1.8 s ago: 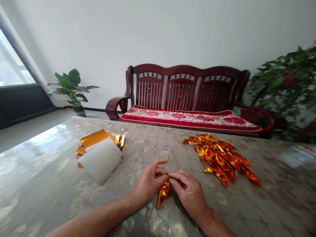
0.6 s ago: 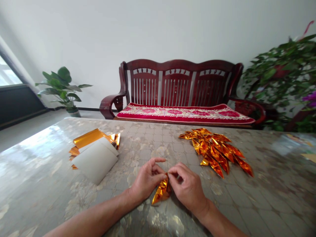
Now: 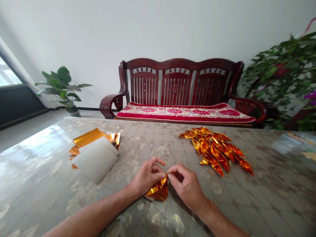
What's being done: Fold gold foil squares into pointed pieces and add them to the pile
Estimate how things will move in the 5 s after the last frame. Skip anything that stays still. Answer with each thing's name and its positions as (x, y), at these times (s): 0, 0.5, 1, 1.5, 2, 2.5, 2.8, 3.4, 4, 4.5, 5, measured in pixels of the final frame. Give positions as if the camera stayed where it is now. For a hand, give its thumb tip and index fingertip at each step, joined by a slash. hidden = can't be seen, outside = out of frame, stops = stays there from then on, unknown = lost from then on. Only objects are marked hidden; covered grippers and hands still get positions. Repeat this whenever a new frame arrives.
folded gold foil piece: (159, 190) (160, 191) (159, 188) (159, 186) (159, 188) (160, 188) (160, 188) (161, 190) (160, 193) (159, 196) (159, 198)
left hand: (169, 175)/(163, 166) (169, 176)/(163, 167) (167, 171)/(160, 163) (166, 169)/(159, 160) (166, 171)/(162, 162) (167, 172)/(162, 163) (168, 173)/(161, 163) (168, 175)/(162, 165) (168, 177)/(162, 167) (166, 180)/(163, 171) (166, 181)/(163, 172)
right hand: (170, 174)/(169, 177) (172, 174)/(170, 180) (172, 174)/(164, 172) (174, 175)/(163, 170) (170, 172)/(166, 175) (169, 173)/(170, 178) (169, 173)/(170, 178) (167, 173)/(167, 177) (167, 173)/(168, 180) (166, 175)/(169, 182) (165, 177)/(170, 183)

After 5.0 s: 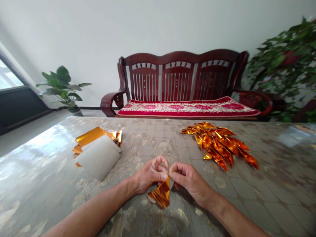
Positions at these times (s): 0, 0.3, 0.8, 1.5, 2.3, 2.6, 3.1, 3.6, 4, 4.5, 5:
folded gold foil piece: (162, 194) (163, 195) (165, 190) (162, 184) (166, 185) (171, 186) (167, 183) (173, 172) (170, 170) (172, 170) (169, 159)
left hand: (169, 177)/(166, 168) (170, 178)/(167, 168) (172, 173)/(165, 164) (167, 169)/(163, 161) (166, 169)/(163, 159) (166, 171)/(166, 158) (163, 167)/(162, 158) (167, 170)/(168, 167) (169, 170)/(168, 169) (164, 167)/(166, 172) (157, 159)/(157, 161)
right hand: (168, 173)/(173, 179) (169, 176)/(175, 180) (172, 172)/(173, 176) (174, 170)/(170, 163) (175, 171)/(169, 154) (176, 170)/(170, 154) (173, 168)/(169, 152) (176, 164)/(171, 152) (175, 166)/(169, 154) (176, 163)/(169, 153) (185, 162)/(182, 155)

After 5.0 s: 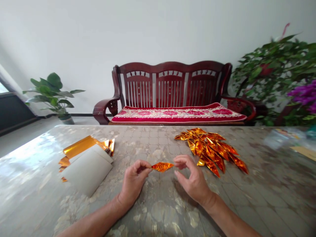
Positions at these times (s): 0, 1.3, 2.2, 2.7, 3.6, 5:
folded gold foil piece: (162, 167) (164, 171) (162, 177) (163, 178) (164, 179) (163, 181)
left hand: (151, 168)/(150, 170) (153, 172)/(157, 175) (154, 175)/(159, 177) (160, 178)/(164, 180) (161, 180)/(166, 182) (161, 182)/(162, 185)
right hand: (178, 170)/(175, 163) (175, 171)/(175, 168) (174, 181)/(167, 182) (168, 181)/(162, 179) (167, 180)/(162, 182) (165, 183)/(164, 188)

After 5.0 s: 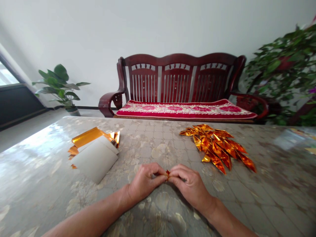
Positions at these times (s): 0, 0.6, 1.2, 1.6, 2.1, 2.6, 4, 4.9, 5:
folded gold foil piece: (168, 174) (168, 175) (167, 173) (168, 172) (169, 172) (169, 172) (169, 170) stops
left hand: (165, 175)/(167, 178) (164, 177)/(166, 182) (164, 173)/(168, 175) (163, 173)/(168, 175) (160, 169)/(165, 172) (159, 169)/(166, 172) (163, 171)/(166, 173) (158, 169)/(162, 156) (158, 168)/(162, 156)
right hand: (170, 176)/(169, 181) (170, 177)/(168, 182) (173, 175)/(167, 177) (176, 174)/(167, 175) (178, 173)/(172, 175) (177, 174)/(172, 176) (178, 171)/(172, 174) (180, 168)/(173, 157) (180, 168)/(174, 157)

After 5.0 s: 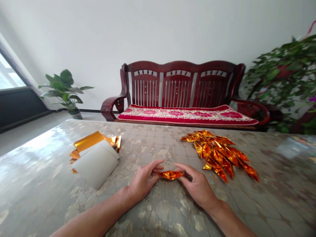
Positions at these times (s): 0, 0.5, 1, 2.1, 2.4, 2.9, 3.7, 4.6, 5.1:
folded gold foil piece: (171, 175) (174, 184) (173, 185) (164, 174) (166, 176) (163, 166) (166, 172) stops
left hand: (159, 175)/(163, 162) (168, 187)/(172, 172) (175, 197)/(177, 177) (170, 181)/(163, 180) (171, 181)/(166, 179) (167, 185)/(177, 168) (161, 163)/(162, 162) (163, 171)/(163, 174) (166, 176)/(166, 180)
right hand: (181, 175)/(175, 164) (181, 175)/(171, 167) (174, 178)/(168, 162) (171, 186)/(168, 178) (164, 189)/(166, 186) (169, 183)/(166, 185) (177, 172)/(180, 176) (175, 174)/(172, 176) (172, 172)/(172, 177)

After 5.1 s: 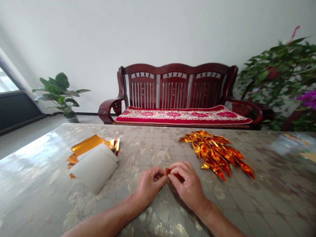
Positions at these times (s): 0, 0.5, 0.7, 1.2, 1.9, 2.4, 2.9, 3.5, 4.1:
folded gold foil piece: (168, 172) (169, 180) (168, 180) (168, 181) (171, 184) (168, 172) (167, 169) (170, 170) (168, 175)
left hand: (166, 177)/(166, 181) (168, 174)/(167, 177) (166, 176)/(167, 177) (164, 175)/(165, 179) (165, 180)/(168, 183) (159, 165)/(157, 169) (159, 165)/(157, 168) (158, 170)/(166, 169) (164, 177)/(169, 179)
right hand: (171, 173)/(172, 178) (172, 175)/(169, 179) (171, 175)/(169, 178) (171, 175)/(170, 180) (170, 173)/(172, 180) (182, 166)/(180, 164) (178, 175)/(176, 176) (178, 174)/(177, 178) (175, 177)/(170, 177)

